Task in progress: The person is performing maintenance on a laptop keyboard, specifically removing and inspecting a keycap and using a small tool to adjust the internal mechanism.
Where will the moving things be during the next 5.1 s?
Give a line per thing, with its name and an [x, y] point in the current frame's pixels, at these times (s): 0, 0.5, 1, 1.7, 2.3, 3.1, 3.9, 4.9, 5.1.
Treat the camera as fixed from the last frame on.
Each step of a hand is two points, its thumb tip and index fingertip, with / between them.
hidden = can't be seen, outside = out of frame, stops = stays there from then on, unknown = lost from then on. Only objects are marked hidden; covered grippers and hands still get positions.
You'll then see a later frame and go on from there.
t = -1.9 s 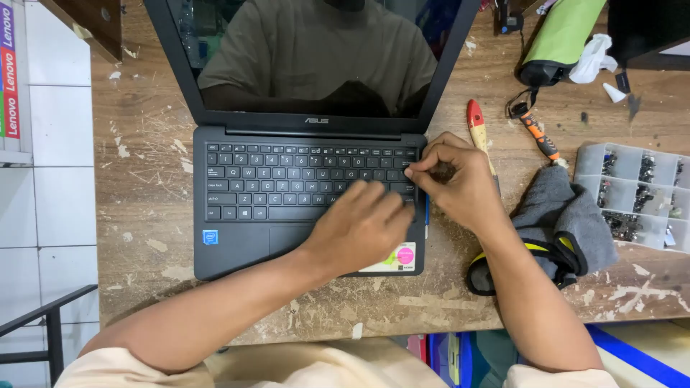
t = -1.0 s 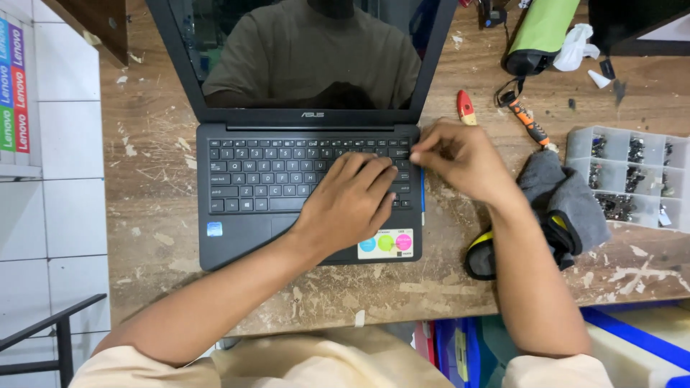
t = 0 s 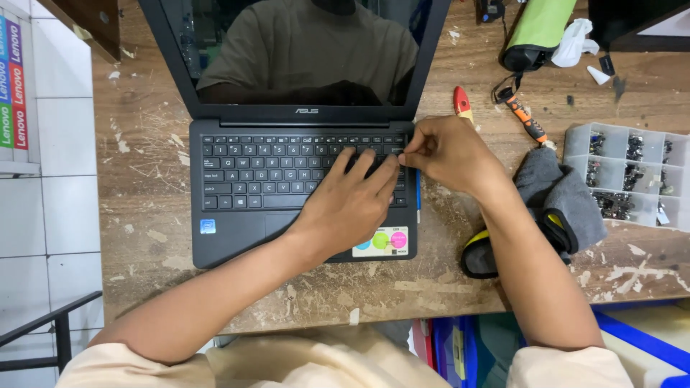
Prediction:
small black keycap: [399, 161] [399, 161] [400, 163] [418, 132] [413, 143] [407, 170] [405, 190] stops
left hand: [386, 198]/[393, 177] [382, 181]/[390, 159] [386, 172]/[389, 162] [383, 177]/[387, 166] [382, 178]/[391, 167] [393, 181]/[397, 160] [403, 205]/[401, 188] [399, 200]/[395, 182] [398, 200]/[394, 183]
right hand: [403, 161]/[407, 155] [413, 165]/[405, 147] [410, 173]/[406, 160] [426, 135]/[424, 122] [422, 148]/[414, 139] [410, 173]/[412, 170] [401, 190]/[409, 194] [401, 195]/[408, 186] [402, 194]/[407, 186]

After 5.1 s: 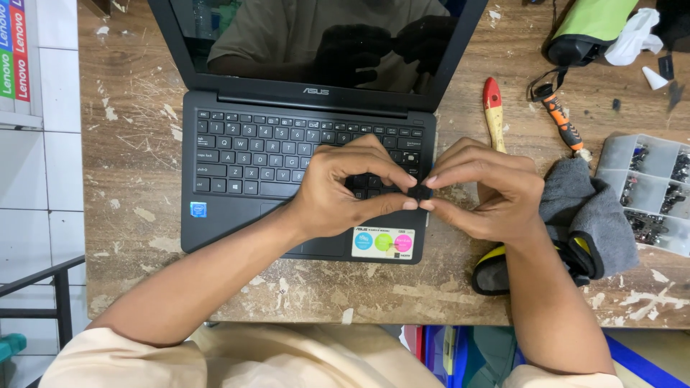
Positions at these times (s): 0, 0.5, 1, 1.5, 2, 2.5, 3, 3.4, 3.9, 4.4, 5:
small black keycap: [419, 193] [418, 193] [418, 194] [419, 194] [422, 174] [439, 146] [439, 143] [436, 143] [432, 150] [430, 138] [429, 138]
left hand: [415, 203]/[413, 184] [416, 206]/[414, 187] [416, 206]/[414, 187] [416, 206]/[413, 187] [408, 175]/[410, 167] [389, 146]/[394, 141] [390, 148]/[397, 145] [392, 150]/[398, 149] [393, 155]/[400, 153] [390, 149]/[398, 148] [389, 149]/[396, 148]
right hand: [419, 195]/[427, 187] [417, 195]/[424, 186] [416, 194]/[421, 186] [419, 194]/[424, 186] [428, 176]/[430, 169] [442, 140]/[445, 140] [442, 145]/[445, 138] [444, 140]/[431, 135] [435, 157]/[435, 141] [433, 148]/[430, 130] [430, 154]/[428, 130]

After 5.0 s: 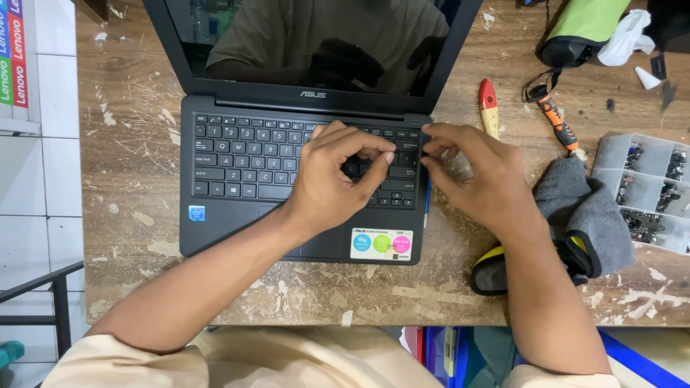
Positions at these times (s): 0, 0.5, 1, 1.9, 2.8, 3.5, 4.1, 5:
small black keycap: [425, 141] [413, 151] [410, 150] [408, 154] [408, 159] [409, 153] [402, 157] [407, 161]
left hand: [385, 152]/[393, 151] [388, 168]/[393, 160] [386, 168]/[398, 147] [385, 168]/[397, 139] [394, 167]/[397, 157] [397, 156]/[399, 161] [395, 165]/[403, 164] [389, 153]/[390, 156]
right hand: [427, 157]/[423, 133] [418, 158]/[411, 135] [415, 155]/[412, 134] [415, 150]/[421, 149] [414, 161]/[416, 156] [413, 164]/[408, 145] [406, 160]/[402, 152] [418, 162]/[415, 162]

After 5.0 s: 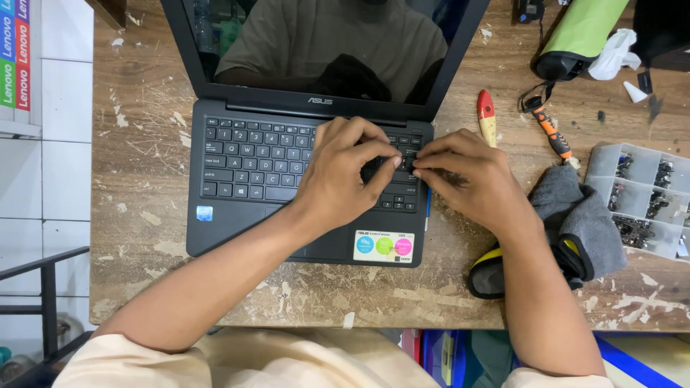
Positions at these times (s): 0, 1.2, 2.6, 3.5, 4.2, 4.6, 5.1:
small black keycap: [411, 166] [414, 155] [416, 162] [442, 190] [443, 194] [441, 158] [429, 158]
left hand: [393, 159]/[394, 161] [388, 186]/[402, 175] [391, 182]/[404, 167] [399, 184]/[408, 161] stops
right hand: [421, 167]/[418, 167] [420, 159]/[428, 153] [427, 167]/[423, 161] [444, 169]/[440, 138] [448, 196]/[449, 187] [445, 168]/[440, 157] [437, 166]/[431, 151]

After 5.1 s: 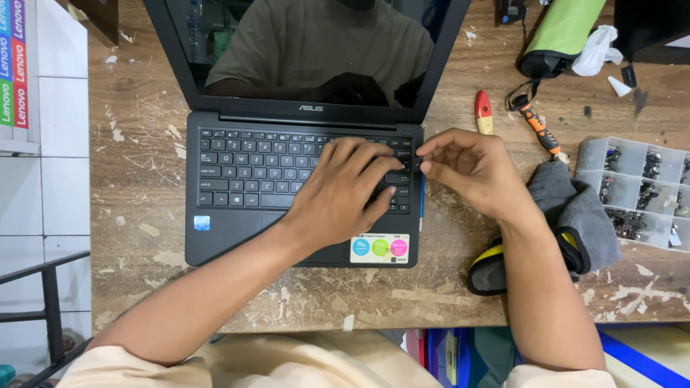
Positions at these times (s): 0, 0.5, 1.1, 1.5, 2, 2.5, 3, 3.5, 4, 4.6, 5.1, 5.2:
small black keycap: [417, 162] [409, 168] [407, 158] [400, 164] [401, 165] [401, 165] [403, 163] [400, 164] [405, 165] [408, 172] stops
left hand: [389, 189]/[396, 167] [391, 184]/[403, 159] [388, 181]/[397, 160] [383, 181]/[391, 163] [383, 179]/[387, 171] [384, 177]/[390, 152] [383, 178]/[389, 162] [386, 179]/[388, 168] [394, 170]/[392, 163] [400, 171]/[395, 168] [397, 172]/[407, 133] [396, 169]/[405, 125]
right hand: [425, 169]/[419, 155] [419, 175]/[417, 162] [423, 161]/[412, 153] [411, 167]/[403, 162] [411, 167]/[402, 167] [418, 174]/[404, 170] [413, 166]/[406, 164] [412, 167]/[408, 165] [413, 174]/[409, 163] [408, 176]/[407, 168] [409, 178]/[394, 169] [409, 178]/[394, 167]

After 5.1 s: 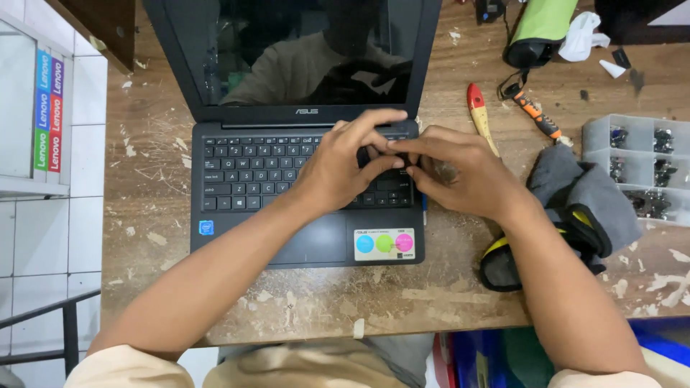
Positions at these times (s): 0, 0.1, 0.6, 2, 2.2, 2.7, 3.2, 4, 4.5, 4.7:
small black keycap: [403, 157] [404, 160] [400, 154] [397, 146] [398, 144] [401, 148] [401, 148] [394, 145] [405, 142] hidden
left hand: [398, 162]/[403, 119] [396, 159]/[399, 111] [390, 160]/[398, 116] [384, 144]/[387, 106] [386, 152]/[394, 114] [389, 157]/[396, 148] [388, 158]/[396, 145] [385, 155]/[392, 140] [407, 220]/[404, 137] [406, 268]/[404, 134]
right hand: [409, 165]/[393, 154] [410, 165]/[394, 154] [397, 164]/[398, 147] [400, 154]/[394, 140] [401, 154]/[397, 138] [406, 152]/[398, 134] [406, 154]/[404, 139] [395, 151]/[400, 142] [408, 146]/[407, 146] [411, 144]/[409, 145]

